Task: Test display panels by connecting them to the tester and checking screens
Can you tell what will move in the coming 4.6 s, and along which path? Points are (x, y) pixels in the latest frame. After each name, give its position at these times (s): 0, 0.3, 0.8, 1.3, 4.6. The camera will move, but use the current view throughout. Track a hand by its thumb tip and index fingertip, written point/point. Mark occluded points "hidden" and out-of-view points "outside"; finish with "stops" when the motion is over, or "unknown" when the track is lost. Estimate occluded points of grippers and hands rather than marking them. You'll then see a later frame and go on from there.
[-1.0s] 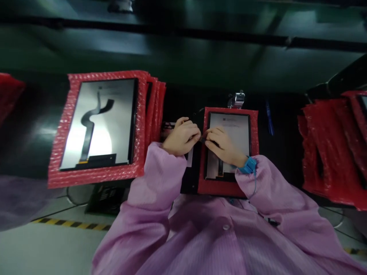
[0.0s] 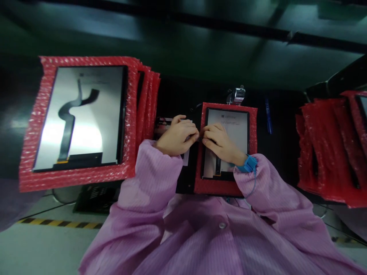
display panel with black ribbon cable: (225, 144) (226, 143) (226, 147) (229, 148) (196, 119)
left hand: (198, 135)/(196, 140) (198, 136)/(196, 141) (200, 137)/(196, 141) (180, 156)/(179, 145) (157, 141)/(180, 116)
right hand: (202, 139)/(201, 144) (202, 140)/(202, 144) (199, 141)/(200, 145) (248, 163)/(247, 154) (233, 122)/(230, 89)

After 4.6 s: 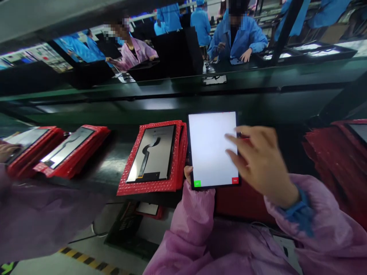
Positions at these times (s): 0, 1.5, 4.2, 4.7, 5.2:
display panel with black ribbon cable: (213, 150) hidden hidden (217, 156) (236, 169)
right hand: (230, 149)/(227, 134) (237, 182)/(244, 189) (204, 173)/(204, 150) (230, 158)/(228, 149) (244, 155)/(228, 145)

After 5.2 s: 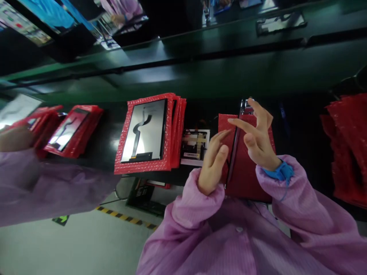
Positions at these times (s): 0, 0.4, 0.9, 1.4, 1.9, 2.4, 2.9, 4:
display panel with black ribbon cable: (234, 149) (235, 148) (243, 150) (250, 150) (242, 150) stops
orange tester ribbon cable: hidden hidden hidden (205, 130) (214, 131) (214, 137) (211, 142) hidden
left hand: (221, 146)/(229, 133) (204, 159)/(203, 150) (211, 164)/(208, 150) (214, 171)/(215, 153) (210, 132)/(215, 123) (212, 133)/(213, 134) (210, 144)/(211, 144) (204, 127)/(207, 117)
right hand: (245, 132)/(226, 121) (238, 132)/(228, 119) (242, 139)/(240, 125) (269, 146)/(273, 135) (222, 141)/(232, 143) (220, 140)/(219, 140) (215, 144)/(215, 147) (227, 128)/(226, 134)

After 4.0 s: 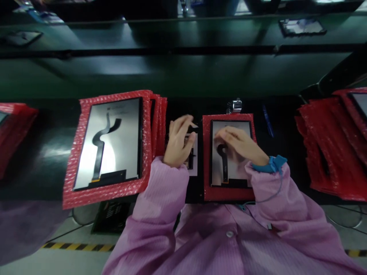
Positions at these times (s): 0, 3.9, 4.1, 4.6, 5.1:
display panel with black ribbon cable: (231, 153) outside stops
right hand: (219, 132)/(217, 138) (224, 129)/(218, 123) (233, 115)/(236, 98) (230, 111)/(232, 95) (311, 154)/(335, 137)

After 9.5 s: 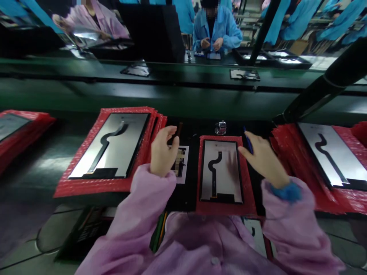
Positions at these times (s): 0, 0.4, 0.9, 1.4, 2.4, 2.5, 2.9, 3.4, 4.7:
display panel with black ribbon cable: (221, 171) (214, 176) (212, 176) (209, 173) stops
red bubble-wrap sleeve: (224, 176) (216, 181) (213, 181) (211, 177) stops
blue pen: (248, 140) (248, 140) (248, 140) (246, 139) (242, 206) (232, 204) (227, 205) hidden outside
blue pen cap: hidden hidden hidden hidden (173, 198) (179, 191) (184, 188) (181, 191) (191, 200)
orange tester ribbon cable: (179, 131) (179, 131) (174, 125) (179, 134) stops

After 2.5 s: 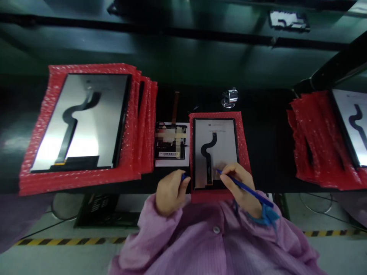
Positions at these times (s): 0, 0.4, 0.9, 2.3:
blue pen: (245, 188) (238, 188) hidden outside
blue pen cap: (184, 176) (188, 172) (186, 175) (199, 185)
left hand: (186, 178)/(185, 181) (192, 172)/(189, 173) (189, 175)/(188, 176) (205, 188)/(207, 177)
right hand: (224, 175)/(226, 178) (216, 176)/(227, 185) unknown

